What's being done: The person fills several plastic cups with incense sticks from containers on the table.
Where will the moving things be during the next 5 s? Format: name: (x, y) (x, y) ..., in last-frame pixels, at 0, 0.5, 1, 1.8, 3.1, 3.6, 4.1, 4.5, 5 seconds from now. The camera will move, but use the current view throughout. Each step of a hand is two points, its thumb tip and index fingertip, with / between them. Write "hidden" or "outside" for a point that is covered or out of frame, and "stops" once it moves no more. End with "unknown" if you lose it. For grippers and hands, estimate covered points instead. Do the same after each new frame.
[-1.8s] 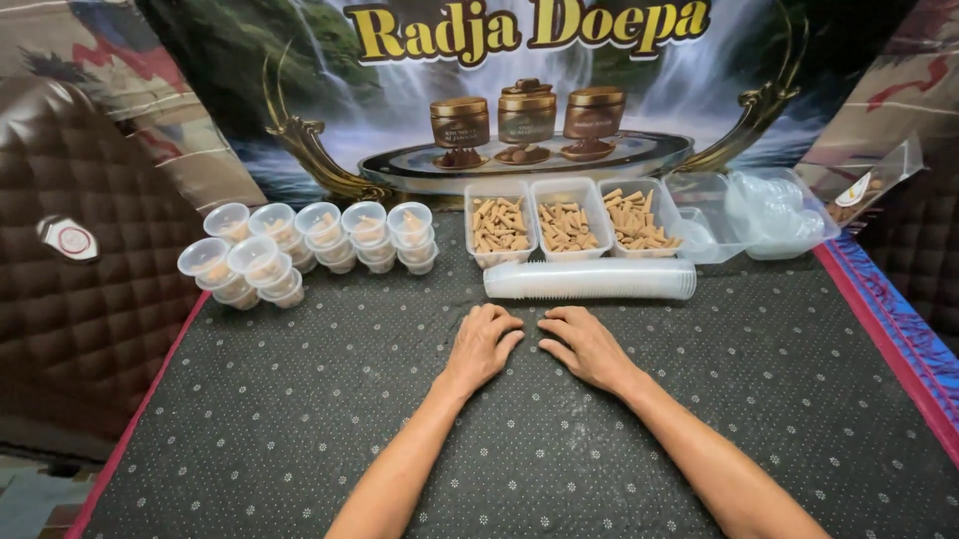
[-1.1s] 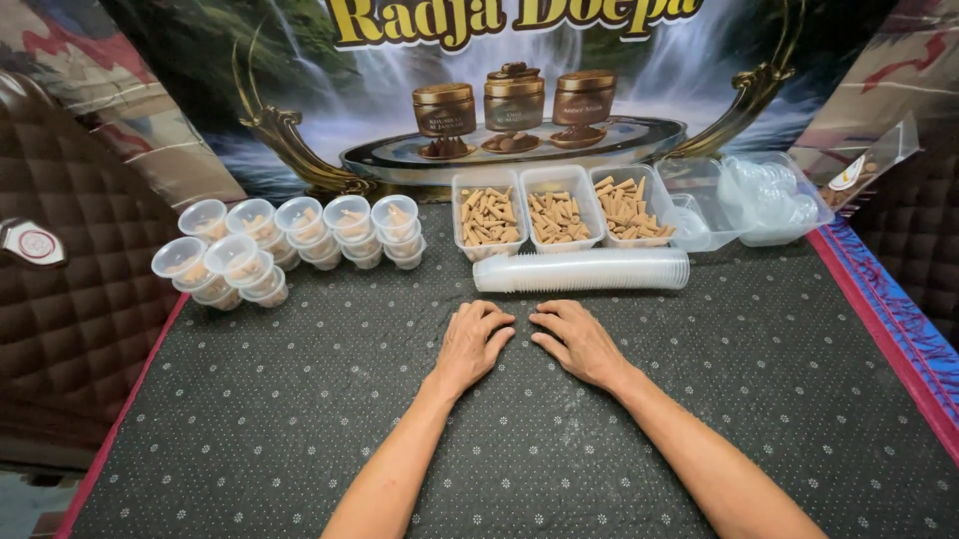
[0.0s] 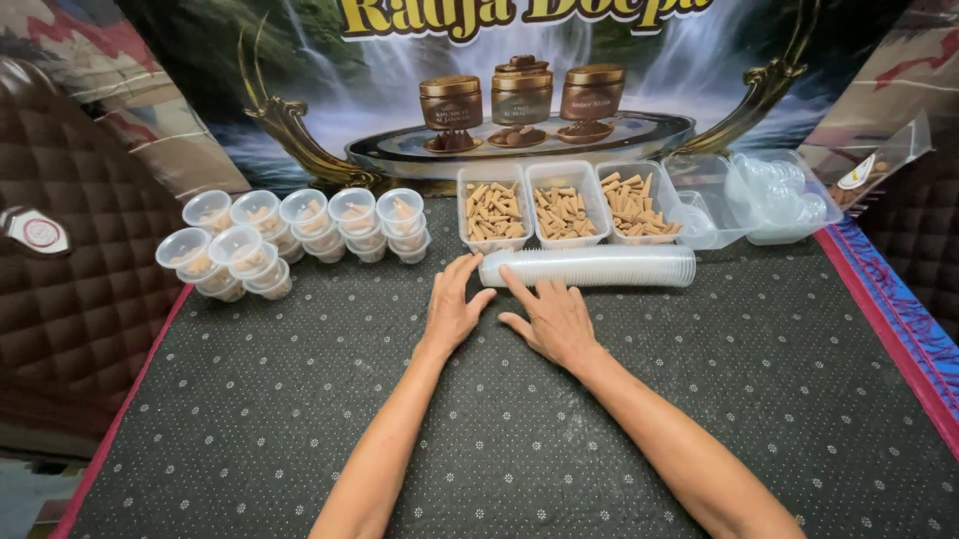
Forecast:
small clear plastic cup: (490, 271) (491, 272) (490, 271) (500, 302) (521, 304) stops
left hand: (492, 294)/(480, 256) (491, 294)/(480, 265) (494, 295)/(483, 258) (490, 321)/(481, 283) (527, 333)/(511, 293) stops
right hand: (503, 317)/(501, 268) (507, 313)/(506, 269) (506, 314)/(507, 267) (512, 319)/(511, 283) (533, 328)/(537, 291) (533, 326)/(536, 292) (606, 222)/(606, 216) (617, 208)/(623, 203) (627, 202)/(625, 196)

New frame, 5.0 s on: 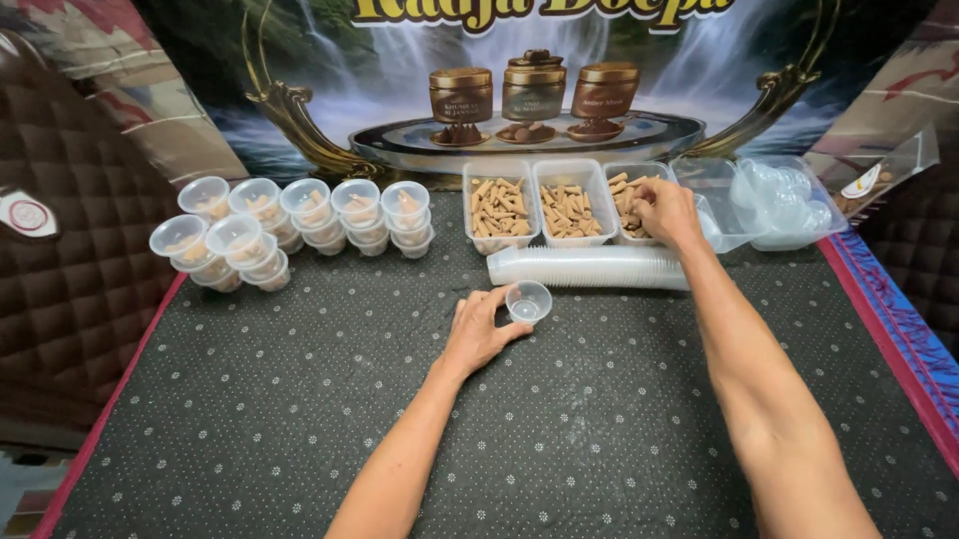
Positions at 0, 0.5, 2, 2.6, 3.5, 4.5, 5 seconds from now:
tan incense cone: (635, 202) (539, 295) (527, 308) stops
right hand: (634, 203)/(632, 197) (552, 297)/(550, 287) (548, 321)/(547, 295) (548, 320)/(547, 295) (614, 201)/(616, 194) (625, 214)/(619, 204) (559, 294)/(551, 284)

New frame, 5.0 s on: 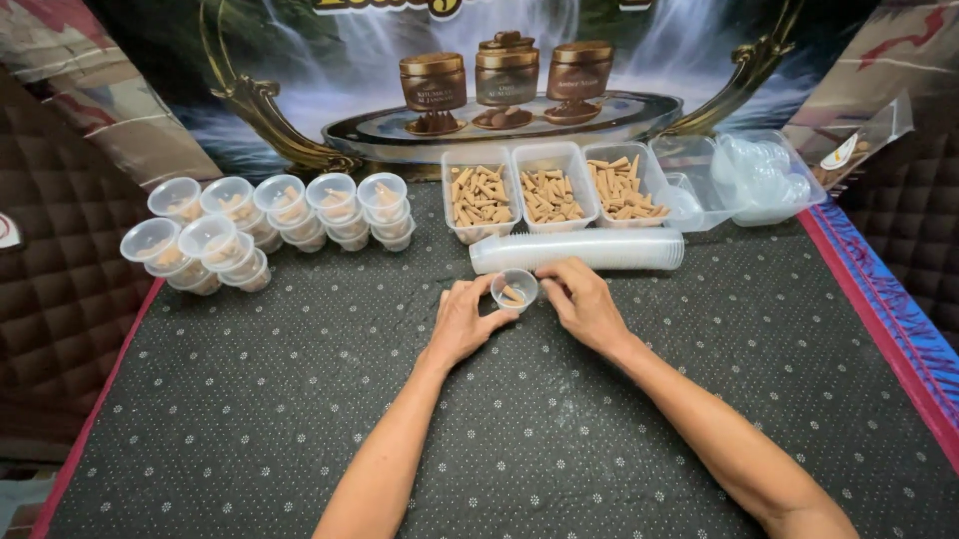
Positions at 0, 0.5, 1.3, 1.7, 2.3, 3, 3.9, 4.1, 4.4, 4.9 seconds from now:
tan incense cone: hidden hidden hidden hidden hidden (543, 184) (509, 301) stops
right hand: (543, 282)/(534, 272) (532, 311)/(534, 283) (531, 310)/(532, 284) (554, 231)/(551, 218) (545, 209)/(542, 203) (549, 207)/(542, 199) (537, 312)/(534, 275) (527, 314)/(529, 284) stops

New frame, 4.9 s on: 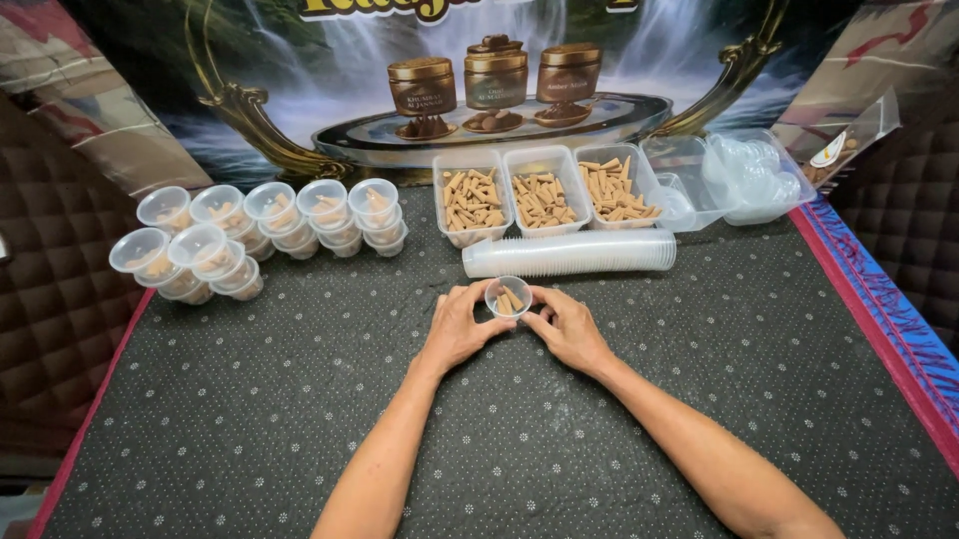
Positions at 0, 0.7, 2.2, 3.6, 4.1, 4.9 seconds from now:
right hand: (524, 316)/(523, 288) (486, 201)/(481, 188) (527, 287)/(527, 280) (524, 320)/(528, 289) (542, 311)/(536, 286) (675, 219)/(675, 196)

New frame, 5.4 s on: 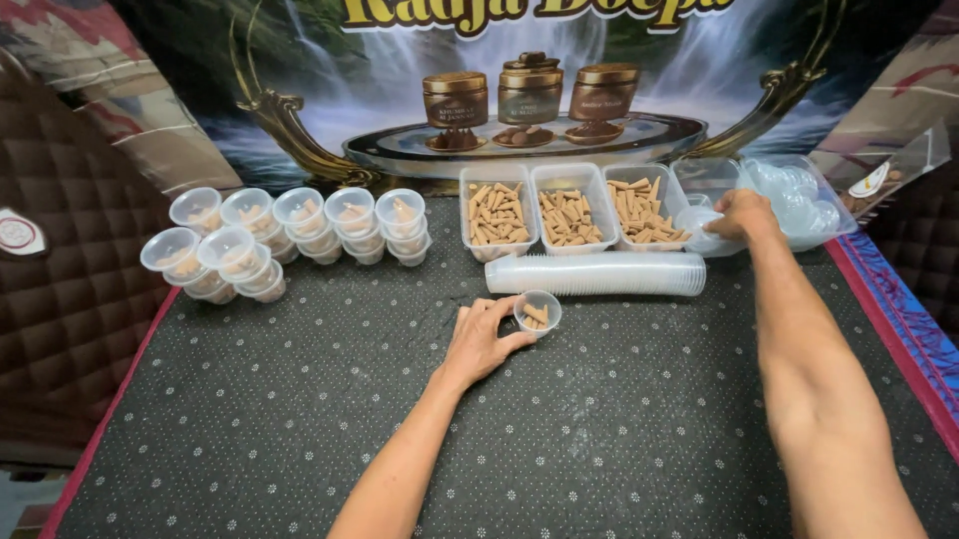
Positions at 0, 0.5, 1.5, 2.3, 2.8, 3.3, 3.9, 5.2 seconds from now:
small clear plastic cup: (536, 313) (537, 311) (538, 312) (538, 312) (538, 312) (539, 312) (538, 313) (552, 325)
round clear plastic lid: (697, 220) (705, 217) (701, 206) (703, 203) (703, 199) (703, 204) (710, 201) (553, 324)
left hand: (535, 343)/(521, 302) (534, 342)/(521, 301) (536, 342)/(522, 302) (537, 342)/(523, 302) (536, 342)/(522, 302) (534, 343)/(521, 304) (535, 344)/(522, 303) (542, 318)/(539, 296)
right hand: (706, 225)/(715, 210) (710, 221)/(702, 201) (706, 208)/(701, 191) (708, 204)/(706, 188) (707, 197)/(716, 188) (706, 202)/(712, 194) (716, 190)/(720, 181) (552, 307)/(546, 296)

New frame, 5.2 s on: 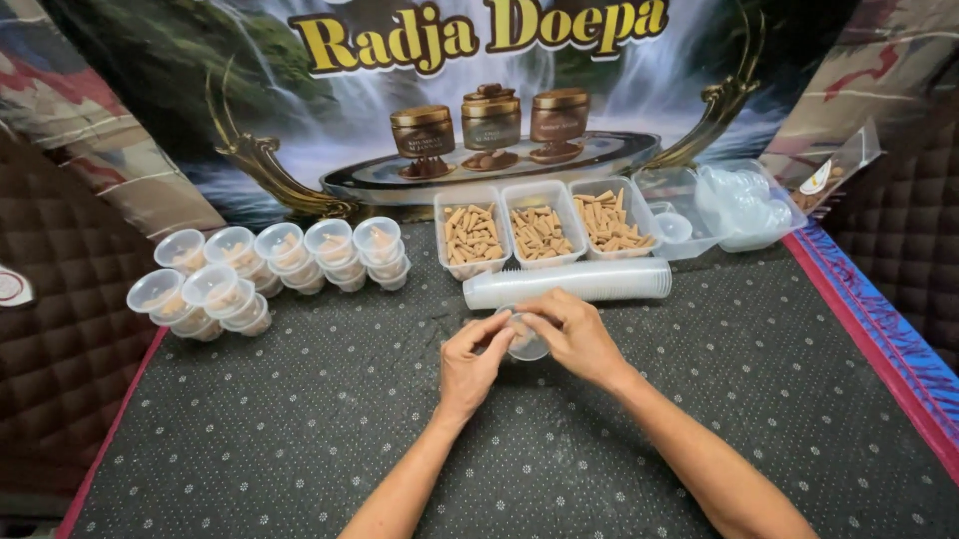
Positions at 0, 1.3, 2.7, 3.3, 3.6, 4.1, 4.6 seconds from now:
round clear plastic lid: (526, 335) (521, 328) (516, 319) stops
left hand: (514, 330)/(510, 309) (512, 330)/(505, 302) (507, 321)/(497, 294) stops
right hand: (523, 318)/(517, 309) (526, 320)/(522, 305) (537, 309)/(535, 304) (537, 305)/(530, 301) (539, 302)/(531, 298) (527, 315)/(521, 302) (533, 315)/(529, 305)

